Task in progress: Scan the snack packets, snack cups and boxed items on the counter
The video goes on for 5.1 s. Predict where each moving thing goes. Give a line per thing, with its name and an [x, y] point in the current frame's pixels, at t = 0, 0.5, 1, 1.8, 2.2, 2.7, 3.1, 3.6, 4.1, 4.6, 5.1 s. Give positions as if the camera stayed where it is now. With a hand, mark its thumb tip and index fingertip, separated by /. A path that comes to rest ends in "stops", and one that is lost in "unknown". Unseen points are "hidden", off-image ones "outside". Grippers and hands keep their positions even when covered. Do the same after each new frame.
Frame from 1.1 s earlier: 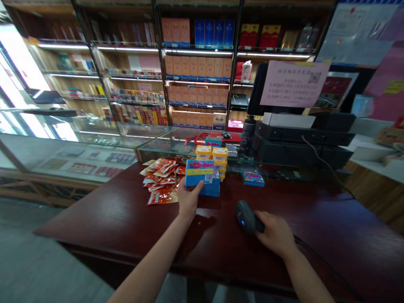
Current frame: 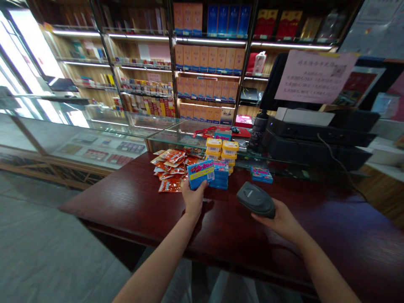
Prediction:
black barcode scanner: [256, 199] [252, 211] [253, 211] [253, 210] [255, 210] [255, 209] [256, 211] [255, 208] [252, 195] [253, 195] [253, 213]
flat blue and pink box: [201, 174] [220, 162] [221, 166] [221, 163] stops
flat blue and pink box: [261, 173] [261, 173] [261, 173] [261, 173] [261, 173] [264, 172] [265, 167] [201, 167] [203, 173] [203, 174] [215, 178]
left hand: [207, 181]/[199, 177] [214, 167]/[216, 160] [220, 176]/[222, 166] [229, 169]/[229, 161] [254, 181]/[260, 176] [260, 177]/[259, 178] [260, 168]/[261, 170] [210, 174]/[204, 171] [212, 181]/[205, 178] [212, 181]/[205, 179] [217, 185]/[214, 183]
right hand: [252, 215]/[249, 204] [265, 223]/[257, 210] [265, 221]/[258, 210] [265, 221]/[260, 210] [267, 221]/[262, 212] [268, 221]/[262, 211] [267, 221]/[262, 213] [266, 220]/[260, 208] [245, 209]/[243, 199] [245, 209]/[245, 206] [265, 223]/[258, 210]

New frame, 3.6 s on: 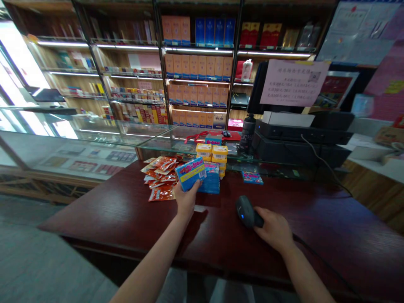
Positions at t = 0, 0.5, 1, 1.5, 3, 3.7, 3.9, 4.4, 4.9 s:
black barcode scanner: [247, 212] [240, 199] [242, 198] [245, 216] [247, 215] stops
flat blue and pink box: [191, 173] [194, 180] [194, 180] [205, 184] [207, 165] stops
flat blue and pink box: [252, 178] [252, 178] [252, 178] [252, 178] [252, 178] [252, 178] [246, 177] [247, 176] [256, 159]
left hand: [200, 180]/[194, 178] [202, 188]/[195, 185] [202, 188]/[196, 186] [207, 191]/[204, 189] [234, 184]/[240, 179] [248, 183]/[250, 181] [252, 182]/[241, 178] [256, 185]/[243, 174] [256, 167]/[248, 164]
right hand: [258, 223]/[252, 212] [234, 214]/[232, 204] [234, 214]/[235, 211] [257, 226]/[250, 214] [259, 226]/[252, 215] [262, 224]/[256, 217] stops

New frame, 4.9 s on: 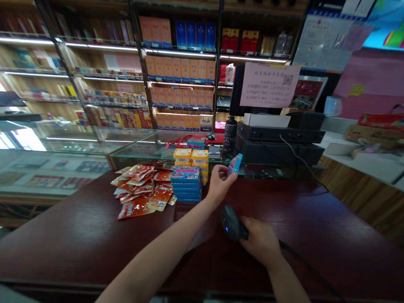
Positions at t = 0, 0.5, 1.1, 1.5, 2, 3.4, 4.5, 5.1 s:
black barcode scanner: [232, 223] [232, 221] [222, 221] [224, 224] [226, 219] [226, 220] [229, 217] [237, 196]
flat blue and pink box: [235, 165] [173, 203] [158, 215] [157, 215] [164, 172] [182, 170] [181, 167] [179, 172]
left hand: [235, 174]/[228, 171] [167, 208]/[169, 196] [163, 220]/[153, 209] [162, 221]/[152, 210] [162, 178]/[161, 171] [187, 186]/[191, 175] [179, 176]/[174, 177] [179, 181]/[173, 182]
right hand: [244, 235]/[238, 225] [242, 234]/[237, 223] [214, 242]/[224, 242] [218, 244]/[226, 245] [236, 230]/[233, 217] [237, 231]/[232, 221] [239, 229]/[234, 215] [228, 210]/[234, 212]

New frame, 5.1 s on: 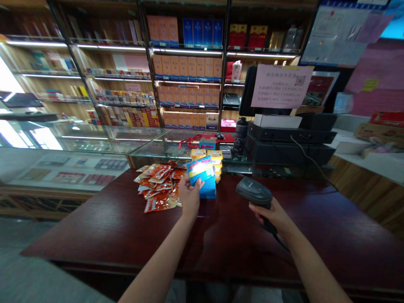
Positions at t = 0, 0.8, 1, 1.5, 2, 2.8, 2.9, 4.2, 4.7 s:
black barcode scanner: [255, 193] [262, 191] [263, 193] [267, 194] [265, 195] [265, 198] [265, 198] [247, 194] [246, 200]
flat blue and pink box: [203, 172] [203, 172] [203, 172] [203, 172] [203, 172] [203, 172] [203, 173] [186, 172] [195, 172]
flat blue and pink box: [201, 171] [241, 197] [238, 203] [241, 193] [249, 177] stops
left hand: [201, 179]/[194, 179] [236, 206]/[240, 203] [243, 213]/[244, 213] [242, 200]/[238, 194] [245, 181]/[245, 180] [210, 186]/[216, 173] [210, 185]/[216, 175] [187, 179]/[183, 181] [194, 183]/[189, 180]
right hand: [248, 205]/[252, 207] [264, 203]/[267, 196] [267, 204]/[270, 197] [270, 205]/[273, 198] [270, 205]/[272, 198] [269, 207]/[271, 201] [269, 207]/[271, 200] [239, 207]/[243, 207] [255, 211]/[252, 204]

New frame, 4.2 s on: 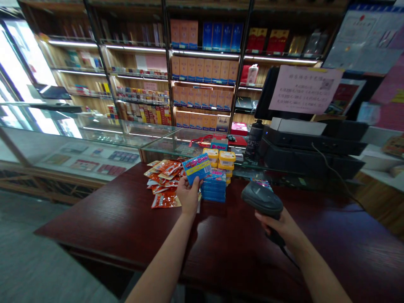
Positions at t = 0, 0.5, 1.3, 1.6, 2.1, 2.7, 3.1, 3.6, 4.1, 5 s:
black barcode scanner: [263, 199] [259, 206] [271, 209] [271, 209] [271, 209] [271, 211] [271, 213] [271, 213] [264, 196] [260, 218]
flat blue and pink box: [216, 175] [216, 175] [216, 175] [216, 175] [216, 175] [216, 175] [216, 175] [207, 177] [196, 169] [203, 171]
flat blue and pink box: [198, 169] [207, 170] [261, 177] [256, 182] [261, 180] stops
left hand: [199, 177]/[194, 178] [205, 181]/[200, 178] [258, 182]/[262, 183] [258, 190]/[253, 179] [259, 185]/[255, 182] [249, 186]/[254, 181] [219, 188]/[224, 178] [200, 181]/[201, 176] [196, 176]/[191, 178] [201, 178]/[197, 177]
right hand: [254, 214]/[258, 214] [268, 220]/[265, 212] [280, 223]/[277, 213] [279, 221]/[277, 213] [280, 222]/[277, 213] [280, 223]/[278, 215] [279, 225]/[277, 217] [279, 224]/[277, 217] [256, 210]/[258, 209] [272, 229]/[265, 219]

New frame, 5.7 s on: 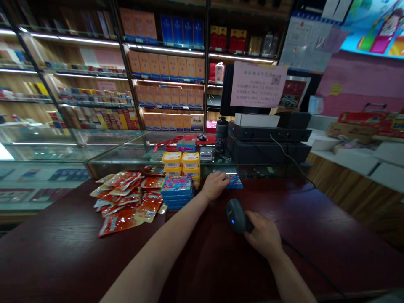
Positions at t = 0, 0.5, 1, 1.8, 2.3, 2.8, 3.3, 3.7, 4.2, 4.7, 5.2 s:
black barcode scanner: [237, 216] [236, 216] [237, 217] [237, 219] [238, 220] [226, 203] [214, 206] [215, 209] [233, 224] [236, 221] [237, 219]
flat blue and pink box: [177, 183] [177, 183] [177, 183] [177, 183] [172, 191] [157, 182] [155, 182] [155, 183] [164, 181] [229, 174] [231, 176]
left hand: [227, 184]/[229, 184] [224, 183]/[223, 181] [224, 183]/[226, 180] [181, 201]/[188, 187] [161, 197]/[166, 190] [150, 190]/[149, 193] [151, 190]/[148, 193] [151, 191]/[147, 194] [158, 190]/[153, 191] [217, 180]/[218, 177] [230, 187]/[230, 181]
right hand: [248, 227]/[242, 217] [247, 227]/[242, 217] [248, 228]/[242, 217] [248, 229]/[243, 218] [247, 229]/[244, 219] [224, 217]/[226, 207] [204, 224]/[212, 225] [206, 229]/[211, 224] [245, 234]/[239, 224] [248, 231]/[242, 222] [249, 231]/[243, 222]

